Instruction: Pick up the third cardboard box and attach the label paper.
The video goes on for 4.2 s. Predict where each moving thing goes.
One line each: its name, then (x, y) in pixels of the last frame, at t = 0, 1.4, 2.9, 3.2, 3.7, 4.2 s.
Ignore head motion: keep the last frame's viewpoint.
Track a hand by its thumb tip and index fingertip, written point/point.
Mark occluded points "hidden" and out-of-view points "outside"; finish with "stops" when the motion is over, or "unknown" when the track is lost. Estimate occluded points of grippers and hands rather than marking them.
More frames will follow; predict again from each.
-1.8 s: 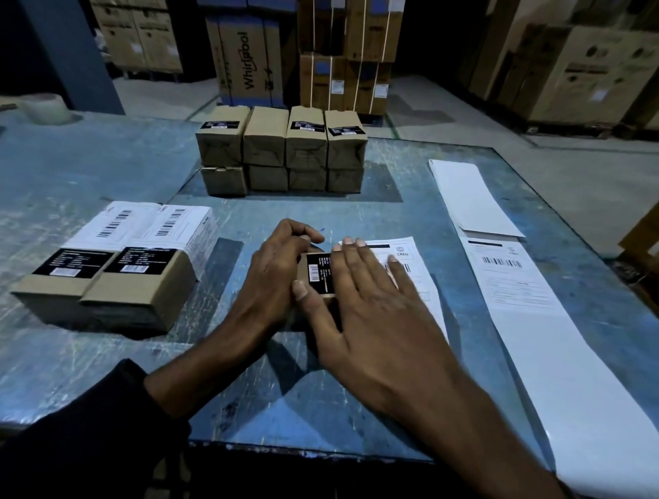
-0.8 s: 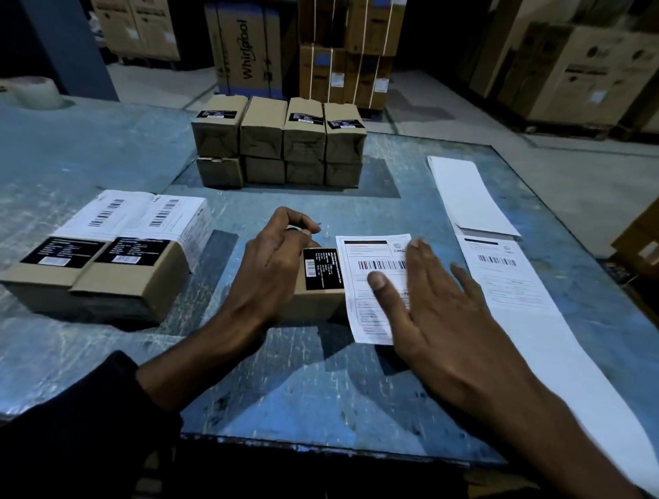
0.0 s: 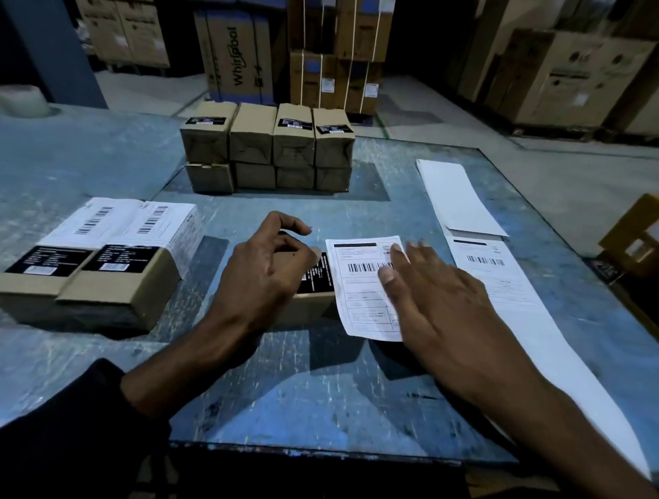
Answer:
small cardboard box with black sticker: (329, 287) (319, 164) (318, 179) stops
white shipping label: (371, 285) (355, 190) (348, 213) (352, 201) stops
left hand: (314, 248)/(311, 233) (340, 165)/(279, 138) (305, 165)/(269, 157) (299, 142)/(265, 142) (307, 154)/(259, 143) (312, 158)/(260, 148)
right hand: (386, 274)/(384, 241) (361, 152)/(370, 130) (393, 164)/(400, 135) (430, 131)/(417, 114) (379, 155)/(417, 120) (366, 159)/(402, 118)

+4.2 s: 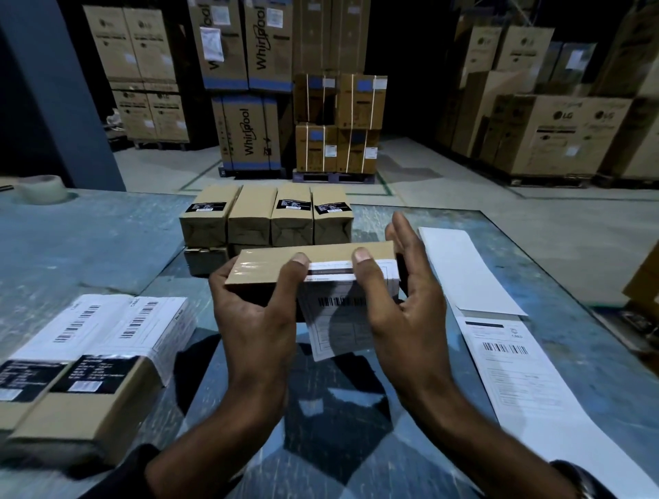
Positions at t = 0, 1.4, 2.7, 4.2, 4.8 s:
small cardboard box with black sticker: (314, 278) (308, 282) (357, 310) (343, 357) (345, 356)
white shipping label: (347, 307) (342, 306) (370, 265) (370, 336) (375, 336)
left hand: (303, 260)/(251, 246) (286, 249)/(257, 250) (334, 347)/(352, 293) (333, 369)/(348, 318) (343, 372)/(354, 328)
right hand: (361, 258)/(397, 210) (386, 232)/(366, 212) (457, 269)/(399, 264) (407, 384)/(359, 326) (411, 314)/(371, 293)

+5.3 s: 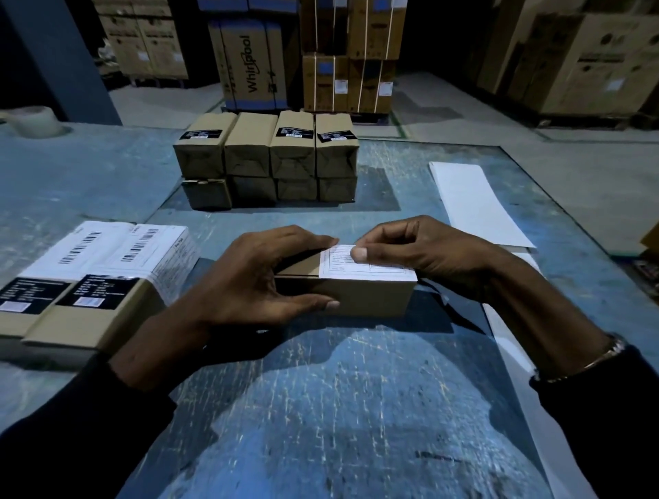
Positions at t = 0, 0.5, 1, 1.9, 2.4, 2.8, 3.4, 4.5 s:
left hand: (333, 301)/(333, 238) (334, 299)/(335, 236) (335, 302)/(336, 238) (336, 302)/(338, 241) (331, 302)/(334, 239) (339, 287)/(337, 244) (339, 273)/(337, 245) (344, 275)/(331, 251)
right hand: (360, 256)/(354, 259) (360, 228)/(355, 249) (359, 247)/(344, 261) (329, 270)/(344, 258) (335, 289)/(335, 265) (377, 308)/(343, 258) (394, 301)/(354, 259) (384, 291)/(352, 256)

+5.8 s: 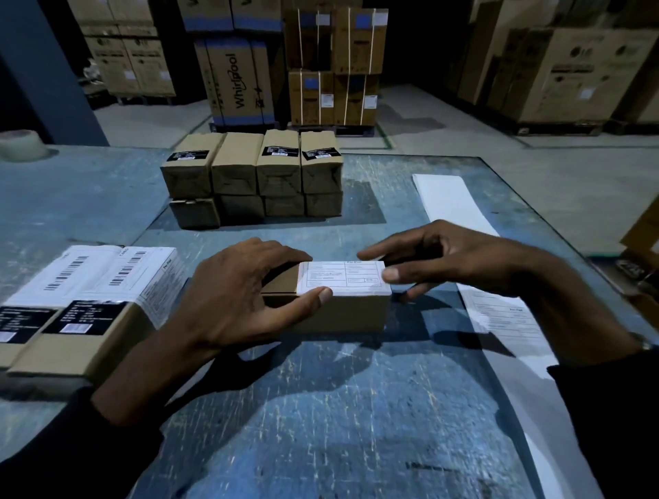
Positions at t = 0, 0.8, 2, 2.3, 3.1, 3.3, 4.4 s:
small cardboard box with black sticker: (324, 296) (332, 296) (304, 259) (311, 266) (319, 289) (295, 293) (169, 317)
white shipping label: (343, 277) (344, 276) (328, 250) (336, 259) (348, 287) (330, 273) (198, 275)
left hand: (322, 285)/(312, 259) (352, 286)/(331, 265) (321, 277)/(288, 240) (328, 291)/(296, 244) (333, 284)/(314, 257) (312, 255)/(293, 253) (198, 321)/(188, 295)
right hand: (395, 277)/(365, 258) (387, 260)/(365, 269) (360, 257)/(344, 218) (357, 214)/(349, 232) (373, 210)/(342, 225) (352, 206)/(335, 224) (312, 291)/(308, 273)

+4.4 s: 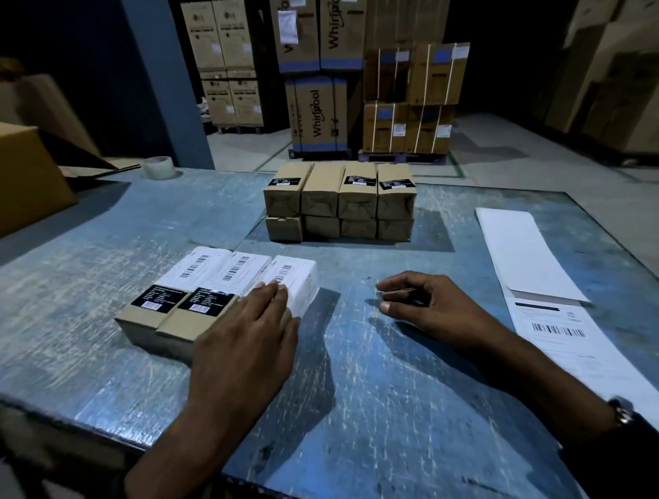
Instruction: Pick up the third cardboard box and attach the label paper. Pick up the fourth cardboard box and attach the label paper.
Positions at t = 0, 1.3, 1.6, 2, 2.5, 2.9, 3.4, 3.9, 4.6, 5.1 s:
small cardboard box with black sticker: (266, 311) (246, 314) stops
white shipping label: (288, 280) (267, 282) stops
small cardboard box with black sticker: (287, 189) (289, 187) (287, 187) (331, 175) (407, 330) (411, 349) (399, 345) stops
white shipping label: (568, 346) (568, 346) (568, 346) (568, 346) (568, 346) (568, 346) (568, 346) (568, 346) (584, 328) (591, 333)
long white label backing strip: (568, 346) (568, 346) (568, 346) (568, 346) (568, 346) (568, 346) (568, 346) (568, 346) (653, 406) (646, 397)
left hand: (287, 317)/(280, 295) (307, 178)/(270, 194) (307, 171)/(272, 195) (347, 185)/(313, 181) (378, 346)/(386, 306) (388, 368)/(396, 316) (589, 457)/(590, 421) (611, 495)/(594, 463) (615, 390)/(605, 365) (609, 379)/(578, 323)
right hand: (381, 307)/(379, 290) (381, 301)/(379, 289) (382, 300)/(379, 289) (412, 264)/(409, 264) (458, 306)/(435, 287) (461, 337)/(441, 317) (519, 229)/(509, 219) (570, 399)/(553, 371) (609, 355)/(597, 346) (614, 369)/(598, 345)

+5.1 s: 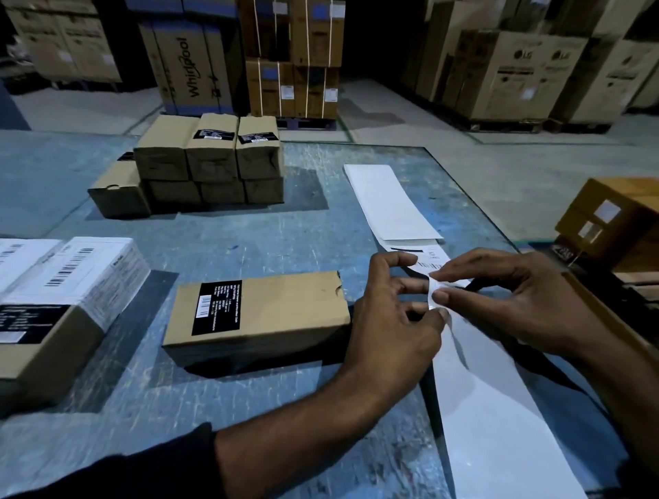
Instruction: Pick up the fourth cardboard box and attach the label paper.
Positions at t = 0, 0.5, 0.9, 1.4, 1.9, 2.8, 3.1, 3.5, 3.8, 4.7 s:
white shipping label: (432, 268) (431, 272) (431, 272) (439, 268) (438, 271) (455, 255) (458, 251) (463, 241) (463, 235) (422, 199)
long white label backing strip: (458, 319) (458, 323) (455, 321) (459, 319) (466, 314) (459, 311) (463, 313) (465, 311) (468, 311) (454, 287)
left hand: (446, 306)/(421, 261) (447, 315)/(414, 257) (445, 313)/(414, 254) (450, 333)/(438, 266) (474, 327)/(453, 314) (450, 285)/(427, 209) (469, 301)/(389, 212) (476, 303)/(388, 216) (475, 306)/(389, 219) (395, 164)/(387, 202)
right hand: (448, 296)/(437, 278) (452, 301)/(439, 288) (449, 295)/(441, 291) (448, 253)/(445, 260) (435, 254)/(434, 262) (442, 219)/(441, 227) (457, 210)/(460, 221) (476, 198)/(475, 214) (493, 193)/(493, 204) (448, 143)/(448, 150)

